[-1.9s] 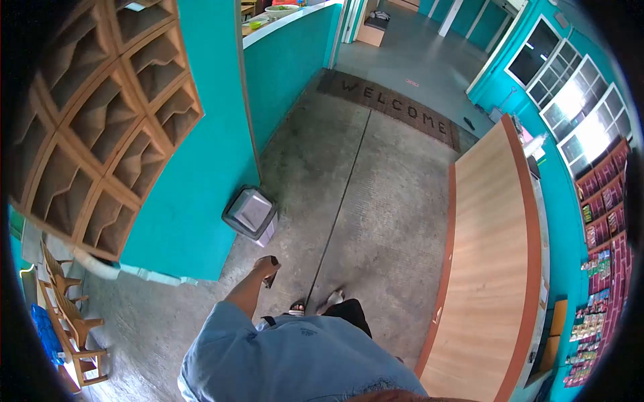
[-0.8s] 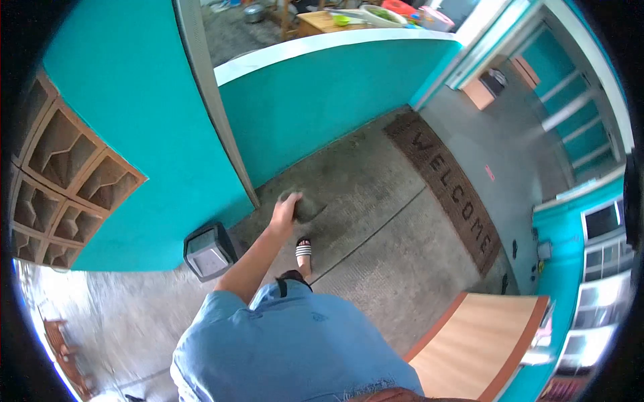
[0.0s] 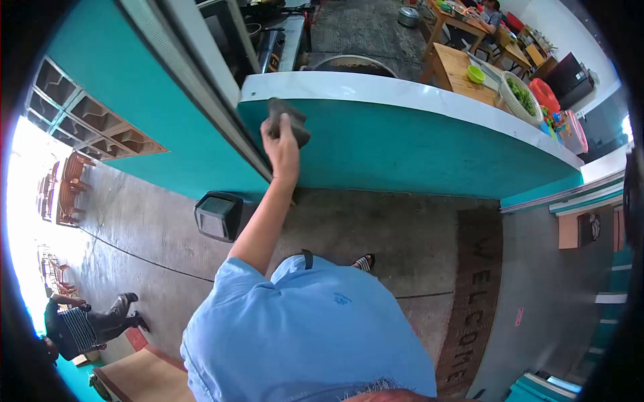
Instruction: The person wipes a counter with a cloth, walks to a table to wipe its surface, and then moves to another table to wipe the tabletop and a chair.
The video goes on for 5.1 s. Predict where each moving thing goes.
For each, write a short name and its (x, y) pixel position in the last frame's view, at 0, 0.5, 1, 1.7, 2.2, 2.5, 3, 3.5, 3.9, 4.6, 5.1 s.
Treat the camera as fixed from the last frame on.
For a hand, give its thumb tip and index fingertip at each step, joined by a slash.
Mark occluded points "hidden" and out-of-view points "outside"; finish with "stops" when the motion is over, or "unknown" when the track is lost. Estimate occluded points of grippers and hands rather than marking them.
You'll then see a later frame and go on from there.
dark grey cloth: (289, 121) (372, 81) (513, 125) (531, 122) (562, 142) (574, 155) (577, 159) (571, 152) (537, 128) (453, 103) (352, 89)
left hand: (283, 112)/(282, 110) (389, 89)/(379, 85) (519, 140)/(516, 132) (512, 117)/(512, 114) (538, 130)/(538, 129) (539, 132)/(539, 129) (537, 132)/(535, 126) (539, 133)/(539, 125) (530, 139)/(530, 131) (461, 159)/(460, 155) (443, 177)/(441, 174)
right hand: (405, 314)/(404, 318) (459, 242)/(457, 239) (516, 178)/(514, 175) (525, 128)/(528, 117) (558, 145)/(560, 138) (571, 154)/(573, 150) (574, 157)/(577, 155) (566, 150)/(569, 147) (529, 132)/(533, 122) (449, 116)/(441, 90) (348, 101)/(336, 77)

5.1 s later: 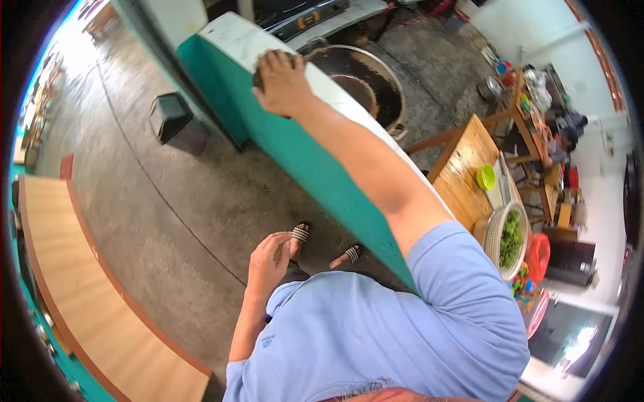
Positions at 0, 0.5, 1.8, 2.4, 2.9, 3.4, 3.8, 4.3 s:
dark grey cloth: (274, 76) (400, 175) (478, 313) (493, 326) (498, 333) (490, 358) (483, 370) (481, 369)
left hand: (288, 241)/(290, 236) (348, 198)/(355, 194) (467, 307)/(478, 297) (487, 336)/(494, 331) (495, 344)/(498, 340) (493, 359)/(490, 356) (485, 371)/(482, 368) (482, 372)/(479, 369)
right hand: (257, 86)/(266, 54) (382, 185)/(394, 155) (489, 310)/(496, 303) (500, 323)/(506, 319) (503, 330)/(508, 328) (493, 371)/(497, 361) (433, 390)/(431, 391) (421, 386)/(420, 386)

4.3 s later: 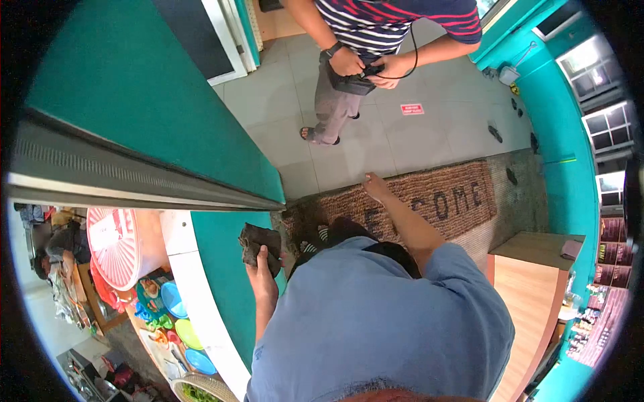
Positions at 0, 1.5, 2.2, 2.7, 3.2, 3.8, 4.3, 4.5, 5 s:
dark grey cloth: (261, 247) (280, 175) (291, 156) (292, 149) (310, 133) (312, 136) (309, 137) (304, 137) (283, 95)
left hand: (263, 244)/(263, 239) (283, 170)/(285, 173) (296, 151)/(293, 153) (295, 143)/(293, 145) (313, 127)/(310, 131) (317, 131)/(312, 133) (311, 131)/(309, 133) (307, 130)/(306, 133) (286, 91)/(288, 96)
right hand: (361, 182)/(362, 172) (356, 100)/(360, 96) (364, 120)/(367, 112) (379, 143)/(381, 138) (386, 138)/(386, 133) (376, 70)/(375, 67) (368, 76)/(359, 76) (370, 76)/(362, 77) (375, 75)/(368, 75)

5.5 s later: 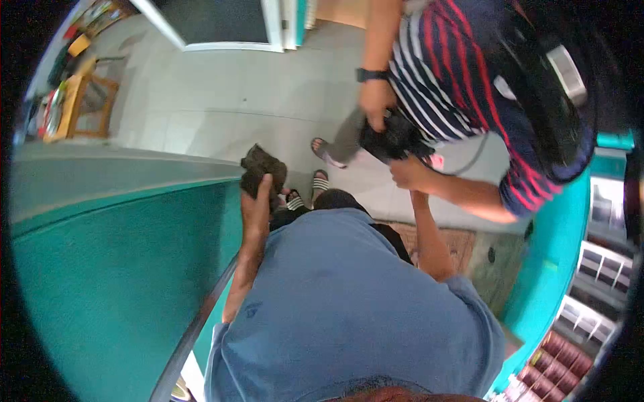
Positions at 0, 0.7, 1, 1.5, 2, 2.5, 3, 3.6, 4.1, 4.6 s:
dark grey cloth: (263, 170) (249, 84) (215, 96) (219, 72) (200, 131) (187, 94) (172, 117) (97, 85) (88, 65) (105, 40)
left hand: (269, 173)/(271, 171) (249, 82)/(246, 86) (216, 88)/(212, 94) (216, 72)/(209, 78) (203, 123)/(199, 134) (185, 91)/(183, 104) (168, 111)/(169, 121) (98, 81)/(97, 89) (81, 58)/(82, 60) (87, 89)/(89, 92)
right hand: (408, 161)/(400, 159) (422, 176)/(410, 172) (416, 132)/(406, 141) (314, 48)/(317, 48) (285, 30)/(288, 32) (228, 19)/(230, 21) (180, 22)/(183, 23) (101, 64)/(106, 67) (86, 63)/(89, 66) (102, 40)/(104, 41)

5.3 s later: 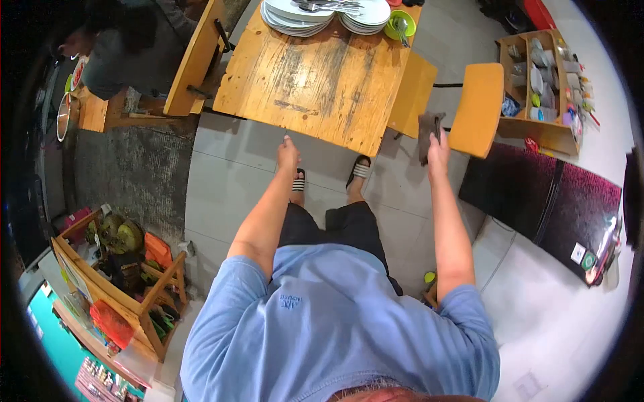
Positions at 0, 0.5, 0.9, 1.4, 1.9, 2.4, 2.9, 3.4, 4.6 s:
dark grey cloth: (430, 138) (360, 89) (331, 71) (335, 66) (271, 49) (290, 48) (252, 85) (283, 62) (218, 91)
left hand: (289, 133)/(293, 141) (293, 115)/(298, 129) (294, 114)/(299, 127) (291, 115)/(296, 129) (292, 115)/(289, 131) (291, 116)/(292, 128) (291, 116)/(293, 128) (291, 118)/(293, 128) (278, 242)/(284, 247)
right hand: (432, 132)/(436, 122) (364, 99)/(356, 86) (337, 78)/(329, 66) (344, 74)/(339, 62) (262, 63)/(253, 53) (295, 60)/(282, 44) (264, 91)/(248, 90) (290, 77)/(280, 66) (222, 101)/(217, 88)

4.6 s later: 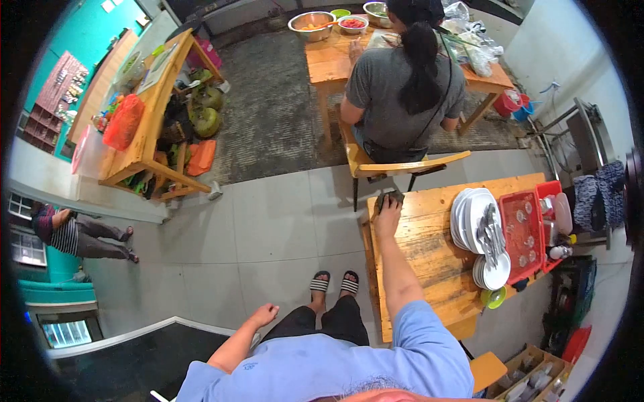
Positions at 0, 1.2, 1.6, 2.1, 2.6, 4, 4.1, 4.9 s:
dark grey cloth: (388, 202) hidden (352, 275) (297, 252) (254, 188) (223, 103) (218, 97) (131, 116)
left hand: (276, 303)/(272, 308) (230, 290)/(233, 294) (220, 317)/(228, 325) (207, 304)/(213, 307) (178, 273)/(184, 277) (134, 114)/(134, 116) (132, 113)/(131, 116) (128, 115)/(130, 117)
right hand: (381, 210)/(390, 200) (397, 306)/(398, 296) (348, 269)/(348, 266) (289, 247)/(293, 242) (249, 185)/(256, 179) (219, 100)/(226, 97) (214, 94)/(221, 90) (127, 111)/(137, 110)

